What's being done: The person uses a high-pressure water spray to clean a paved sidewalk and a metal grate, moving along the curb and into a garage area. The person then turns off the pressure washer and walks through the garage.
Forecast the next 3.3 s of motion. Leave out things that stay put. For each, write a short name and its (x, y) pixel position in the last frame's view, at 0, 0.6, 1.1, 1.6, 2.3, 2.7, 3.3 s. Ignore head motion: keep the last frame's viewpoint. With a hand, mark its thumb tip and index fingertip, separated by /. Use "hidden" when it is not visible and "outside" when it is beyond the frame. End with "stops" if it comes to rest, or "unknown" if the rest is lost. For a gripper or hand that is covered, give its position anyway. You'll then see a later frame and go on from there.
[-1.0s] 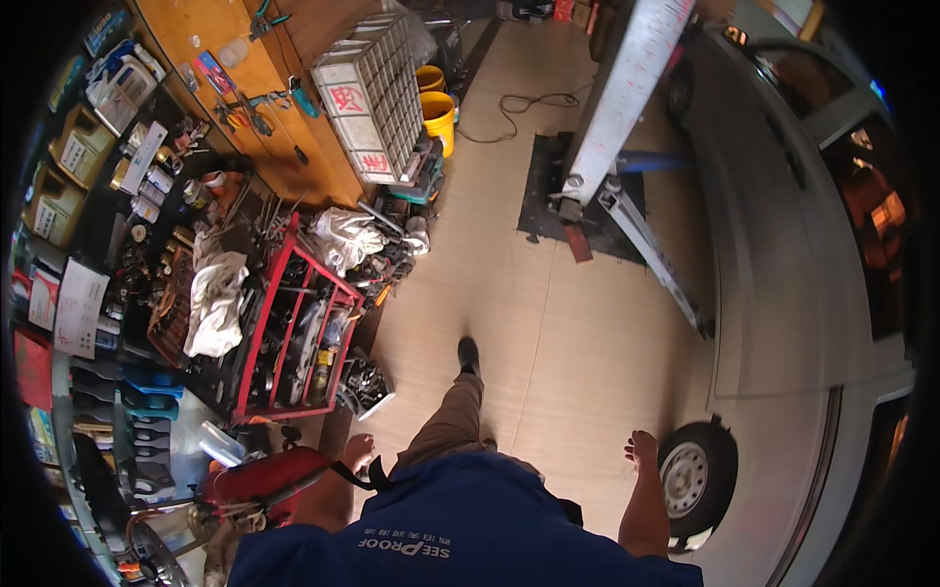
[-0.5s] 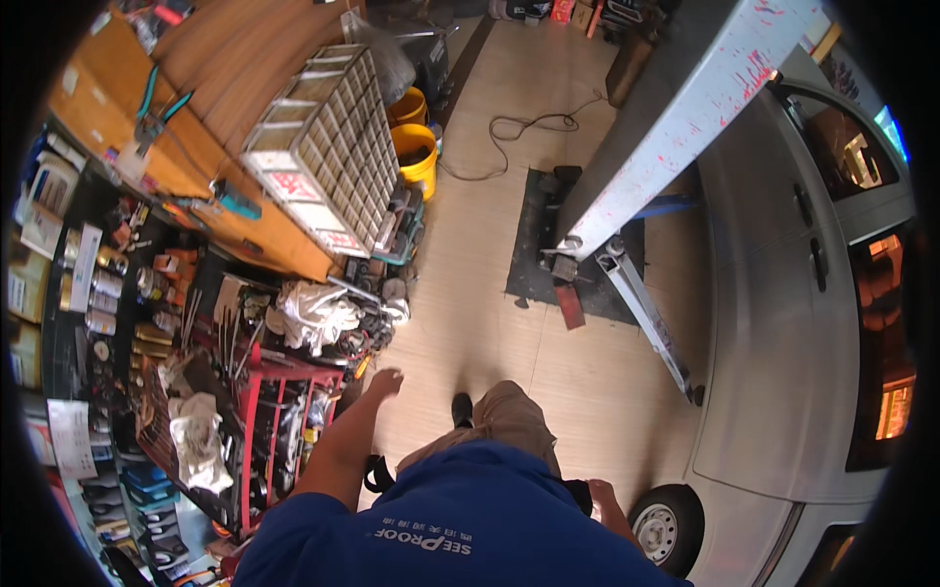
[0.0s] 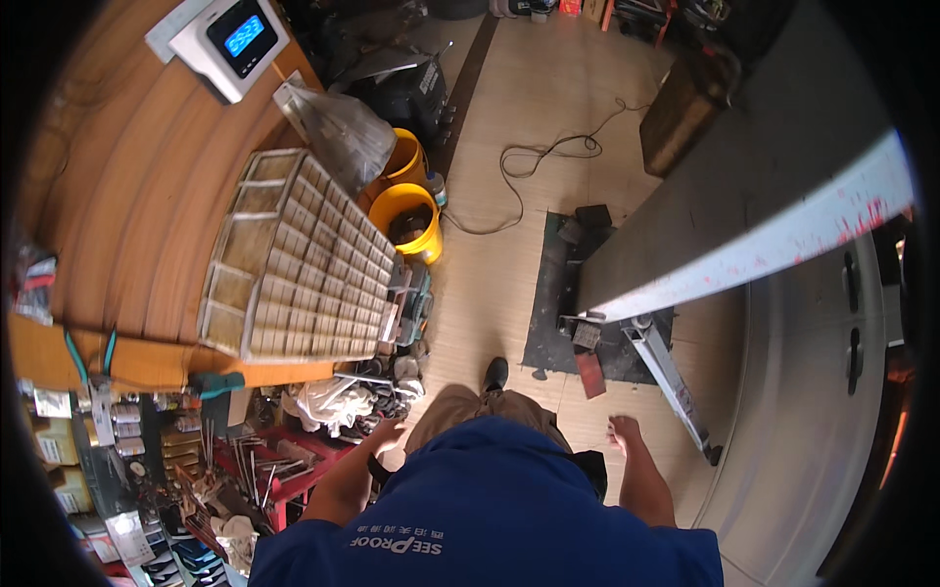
left hand: (407, 428)/(407, 426) (428, 221)/(433, 223) (603, 56)/(607, 73) outside outside outside outside
right hand: (608, 418)/(609, 423) (526, 237)/(534, 237) (530, 123)/(534, 128) (572, 64)/(575, 71) (576, 17)/(578, 23) (592, 14)/(594, 20) outside/(645, 5)

